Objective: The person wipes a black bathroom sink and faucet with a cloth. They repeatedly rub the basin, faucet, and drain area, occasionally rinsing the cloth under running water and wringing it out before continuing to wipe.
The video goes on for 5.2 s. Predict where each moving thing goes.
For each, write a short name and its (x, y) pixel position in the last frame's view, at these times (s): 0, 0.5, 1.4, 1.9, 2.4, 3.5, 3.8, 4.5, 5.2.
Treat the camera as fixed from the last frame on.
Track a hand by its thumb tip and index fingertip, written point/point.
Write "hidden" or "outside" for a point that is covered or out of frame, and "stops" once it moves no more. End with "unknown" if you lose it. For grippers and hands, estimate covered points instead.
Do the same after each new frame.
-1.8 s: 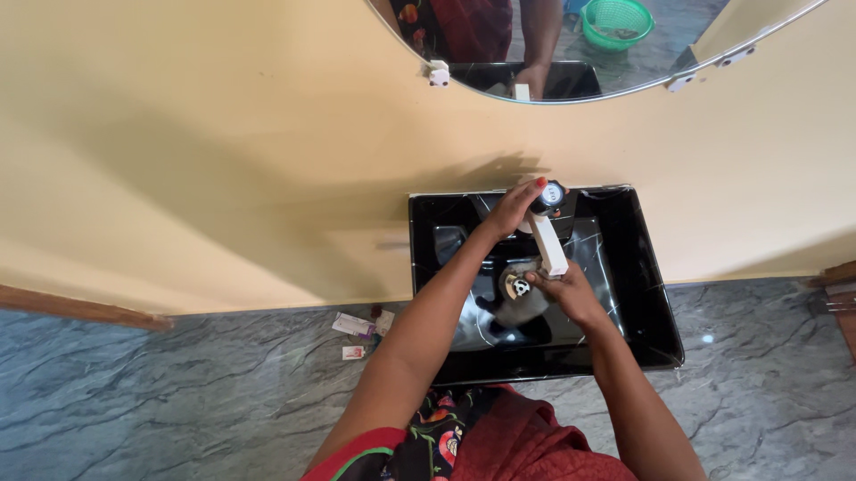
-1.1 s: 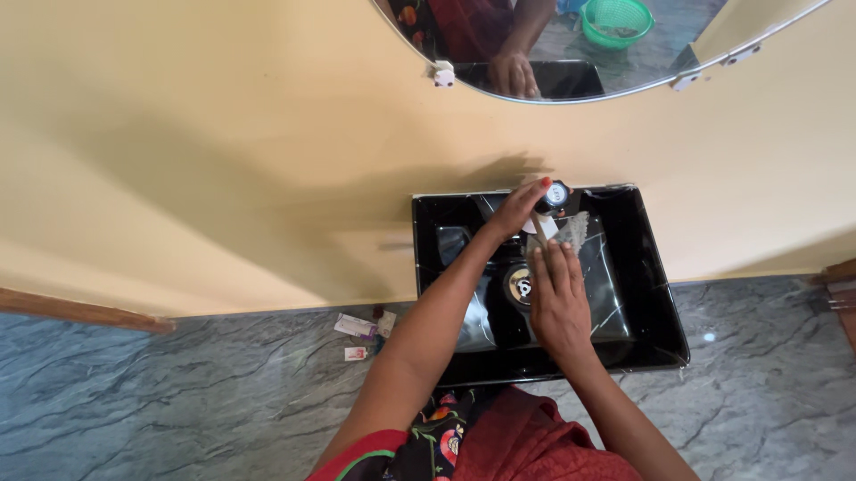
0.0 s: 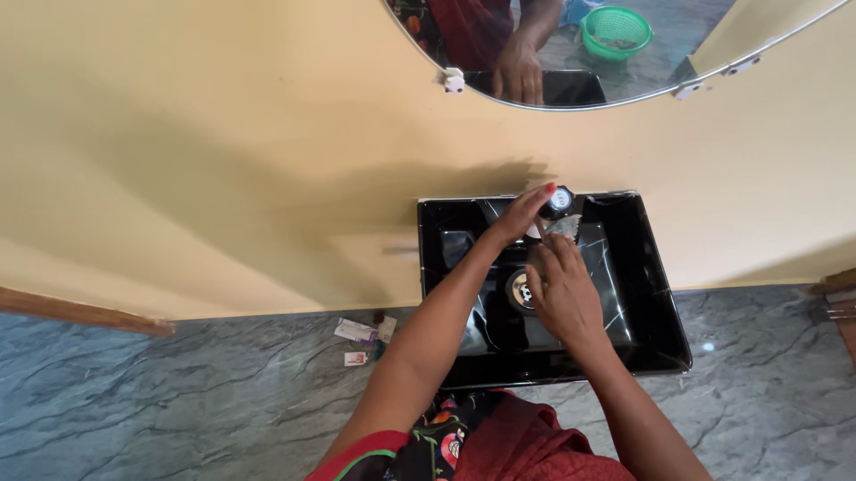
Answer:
grey cleaning cloth: (560, 235) (544, 238) (551, 251) (588, 247) (579, 253) (603, 252) (710, 264) (546, 212) (559, 248)
left hand: (549, 185)/(553, 185) (549, 189)/(554, 185) (548, 181)/(554, 181) (575, 240)/(584, 219) (594, 234)/(597, 226) (564, 187)/(565, 180) (543, 180)/(557, 179) (509, 168)/(553, 175) (528, 166)/(557, 181)
right hand: (530, 266)/(543, 242) (531, 245)/(566, 225) (553, 261)/(575, 275) (605, 254)/(578, 262) (587, 251)/(604, 224) (667, 259)/(653, 244) (779, 270)/(750, 252) (539, 219)/(527, 191) (556, 212)/(547, 205)

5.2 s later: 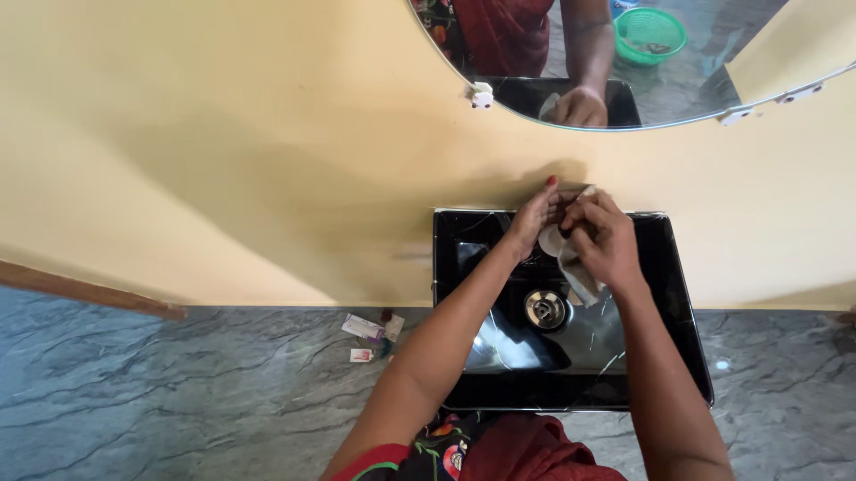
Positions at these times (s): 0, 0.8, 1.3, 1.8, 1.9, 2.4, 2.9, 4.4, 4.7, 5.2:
grey cleaning cloth: (578, 267) (564, 251) (558, 245) (580, 240) (576, 238) (560, 225) (561, 245) (549, 267) (566, 276) (593, 295)
left hand: (551, 178)/(580, 194) (551, 181)/(570, 186) (541, 178)/(568, 190) (537, 181)/(563, 199) (535, 182)/(564, 198) (536, 178)/(570, 195) (536, 184)/(556, 189) (537, 181)/(552, 185) (534, 171)/(568, 181) (536, 176)/(566, 186)
right hand: (578, 230)/(569, 223) (550, 202)/(571, 204) (542, 226)/(545, 211) (560, 214)/(556, 217) (563, 217)/(557, 214) (545, 247)/(541, 224) (538, 216)/(542, 216) (548, 233)/(538, 237) (563, 259)/(549, 254) (562, 268)/(577, 259)

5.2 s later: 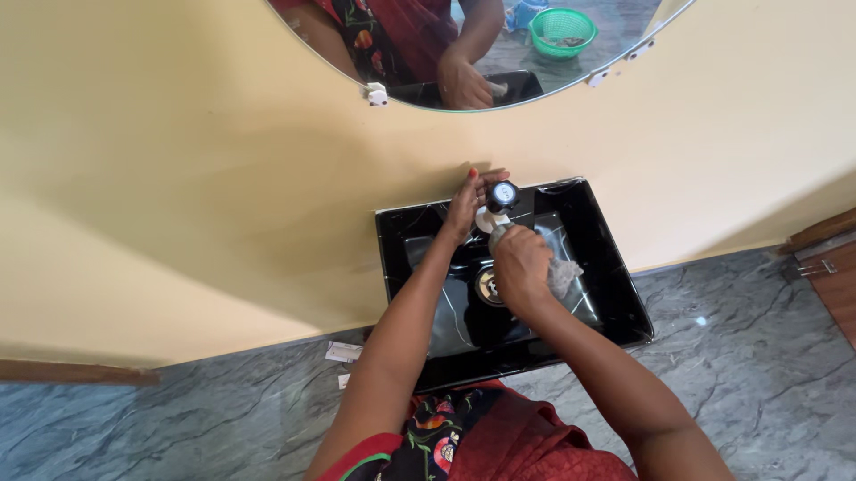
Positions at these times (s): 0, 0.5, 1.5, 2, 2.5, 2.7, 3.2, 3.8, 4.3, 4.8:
grey cleaning cloth: (546, 267) (504, 260) (509, 265) (519, 272) (544, 222) (491, 192) (491, 205) (489, 204) (500, 212) (502, 197)
left hand: (470, 168)/(502, 172) (481, 174)/(512, 182) (491, 185)/(504, 187) (490, 180)/(512, 186) (487, 180)/(516, 187) (481, 183)/(506, 180) (470, 182)/(490, 180) (472, 174)/(499, 178) (475, 175)/(497, 173) (474, 171)/(504, 180)
right hand: (513, 249)/(525, 237) (500, 221)/(489, 227) (496, 223)/(487, 227) (507, 267)/(501, 255) (505, 242)/(557, 192) (470, 228)/(476, 186) (482, 194)/(489, 198) (490, 222)/(483, 199) (484, 197)/(486, 192) (516, 178)/(501, 179)

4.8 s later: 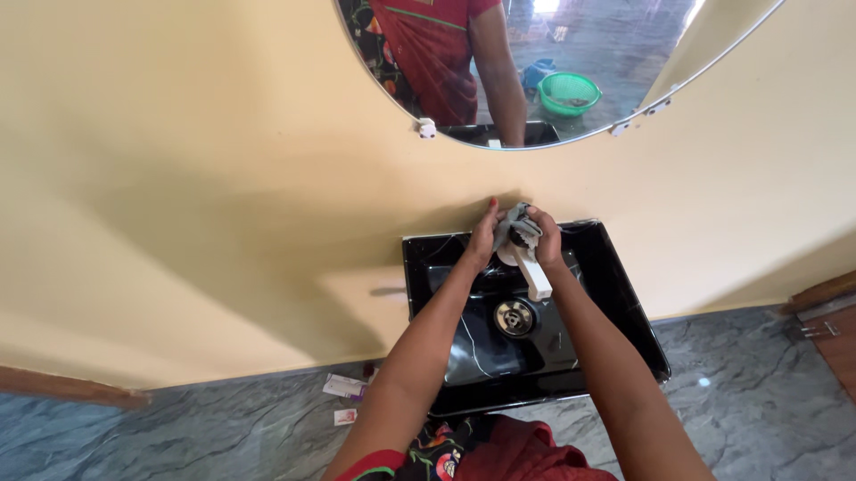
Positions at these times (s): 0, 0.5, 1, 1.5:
grey cleaning cloth: (518, 226) (525, 221) (556, 207) (577, 210)
left hand: (492, 201)/(518, 210) (506, 206)/(513, 210) (501, 208)/(513, 213) (513, 184)/(529, 195)
right hand: (532, 208)/(517, 208) (540, 201)/(528, 212) (551, 195)/(557, 216) (551, 220)/(572, 213)

